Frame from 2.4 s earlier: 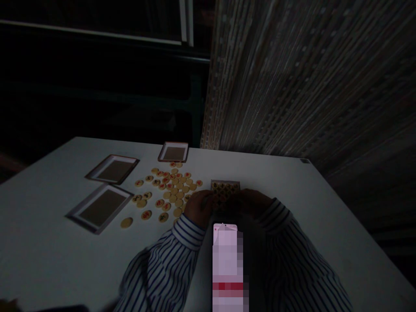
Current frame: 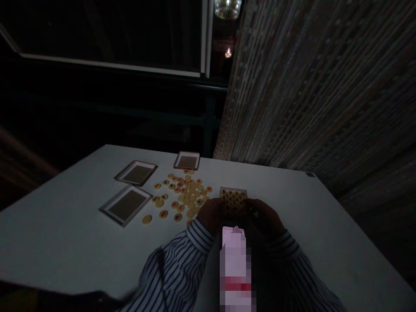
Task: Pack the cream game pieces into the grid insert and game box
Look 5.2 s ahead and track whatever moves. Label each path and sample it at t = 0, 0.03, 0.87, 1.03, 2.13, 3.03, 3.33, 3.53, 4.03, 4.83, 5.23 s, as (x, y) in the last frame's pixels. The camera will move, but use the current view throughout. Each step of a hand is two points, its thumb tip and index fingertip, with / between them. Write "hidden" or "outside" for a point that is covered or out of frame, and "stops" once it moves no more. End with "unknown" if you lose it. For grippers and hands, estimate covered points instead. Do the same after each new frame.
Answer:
round cream game piece with red character: hidden hidden hidden hidden (191, 223) (208, 208) (222, 204) (229, 202) hidden hidden (256, 204)
left hand: (223, 207)/(226, 203) (224, 208)/(226, 203) (190, 227)/(191, 217) (192, 229)/(192, 220) (192, 227)/(192, 218) (210, 213)/(207, 204) (222, 208)/(221, 200) (229, 205)/(228, 198) (228, 205)/(228, 201) (223, 203)/(225, 203) (217, 201)/(217, 200)
right hand: (249, 208)/(244, 201) (249, 209)/(244, 202) (238, 212)/(236, 208) (230, 217)/(226, 215) (209, 229)/(205, 226) (224, 213)/(220, 213) (230, 207)/(227, 207) (236, 204)/(234, 201) (236, 205)/(232, 203) (231, 209)/(228, 207) (246, 204)/(242, 196)

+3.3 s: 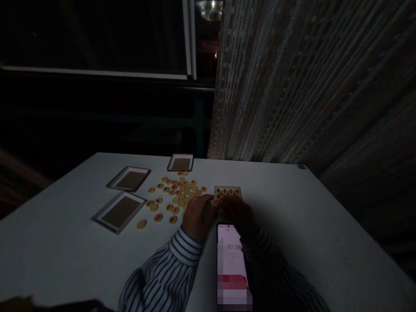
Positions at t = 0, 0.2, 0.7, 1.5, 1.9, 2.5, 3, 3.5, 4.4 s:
round cream game piece with red character: (214, 202) (222, 199) hidden hidden (249, 199) (247, 199) stops
right hand: (223, 205)/(220, 204) (228, 201)/(226, 198) (229, 202)/(226, 200) (224, 206)/(222, 205) (240, 200)/(236, 193) (242, 204)/(240, 200) (243, 205)/(240, 202) stops

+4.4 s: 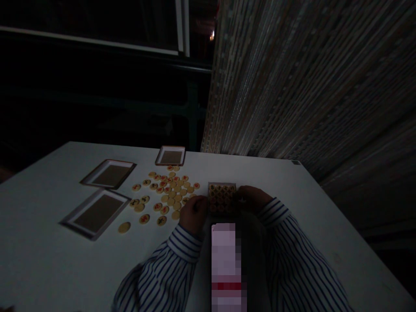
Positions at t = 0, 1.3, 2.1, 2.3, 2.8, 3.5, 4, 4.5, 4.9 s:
left hand: (206, 201)/(207, 199) (205, 202)/(206, 200) (210, 205)/(211, 200) stops
right hand: (238, 204)/(235, 202) (231, 204)/(231, 202) (243, 200)/(238, 193) (240, 201)/(234, 195) (240, 203)/(233, 195) (237, 203)/(233, 200) (238, 203)/(232, 200) (238, 201)/(234, 195) (240, 201)/(235, 196)

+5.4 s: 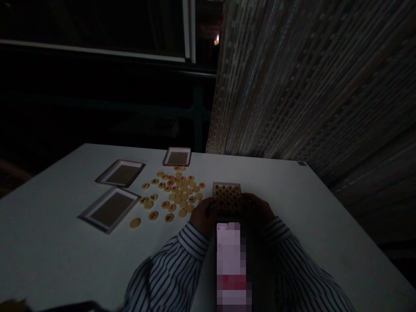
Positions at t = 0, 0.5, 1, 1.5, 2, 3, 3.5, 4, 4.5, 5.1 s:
round cream game piece with red character: hidden hidden hidden hidden hidden hidden hidden (164, 183) (163, 182) (183, 185)
left hand: (216, 206)/(217, 199) (214, 205)/(217, 201) (213, 204)/(216, 202) (195, 199)/(197, 195) (166, 186)/(166, 180) (167, 190)/(171, 184) (167, 189)/(170, 183) (165, 185)/(164, 178) (165, 186)/(160, 176) (184, 190)/(181, 180)
right hand: (245, 201)/(240, 196) (247, 200)/(243, 195) (250, 198)/(245, 192) (243, 196)/(239, 193) (211, 188)/(210, 189) (176, 188)/(178, 189) (178, 189)/(179, 189) (180, 189)/(182, 188) (186, 186)/(185, 183) (201, 192)/(198, 188)

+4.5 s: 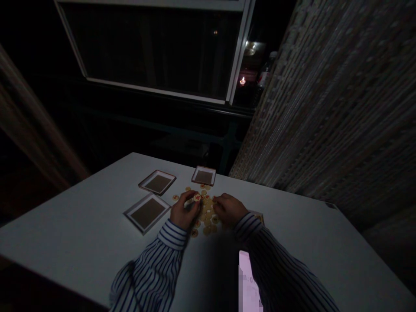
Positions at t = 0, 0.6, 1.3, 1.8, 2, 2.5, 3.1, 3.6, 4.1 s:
round cream game piece with red character: (197, 198) (215, 204) (236, 208) (246, 218) hidden hidden hidden hidden hidden
left hand: (198, 201)/(195, 192) (216, 209)/(213, 199) (238, 212)/(234, 203) (245, 222)/(245, 219) (253, 228)/(252, 235) (250, 232)/(249, 228) (244, 227)/(245, 225) stops
right hand: (215, 206)/(212, 202) (229, 215)/(225, 210) (248, 218)/(244, 215) (258, 224)/(254, 223) (255, 227)/(252, 228) (254, 229)/(251, 228) (252, 231)/(248, 225) stops

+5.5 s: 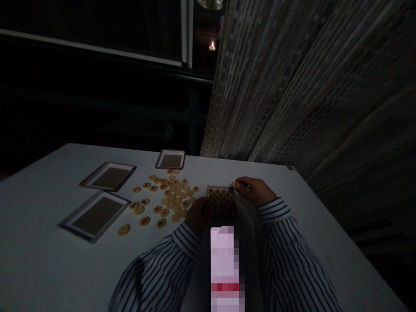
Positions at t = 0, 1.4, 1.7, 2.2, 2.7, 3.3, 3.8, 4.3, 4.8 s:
round cream game piece with red character: (237, 185) (236, 195) (236, 195) (237, 196) (237, 195) (237, 196) (237, 196) (237, 196) hidden
right hand: (237, 188)/(234, 184) (234, 199)/(230, 195) (234, 199)/(230, 195) (234, 198)/(230, 195) (234, 199)/(231, 196) (235, 200)/(232, 198) (235, 200)/(232, 197) (235, 200)/(231, 197) (236, 192)/(233, 187)

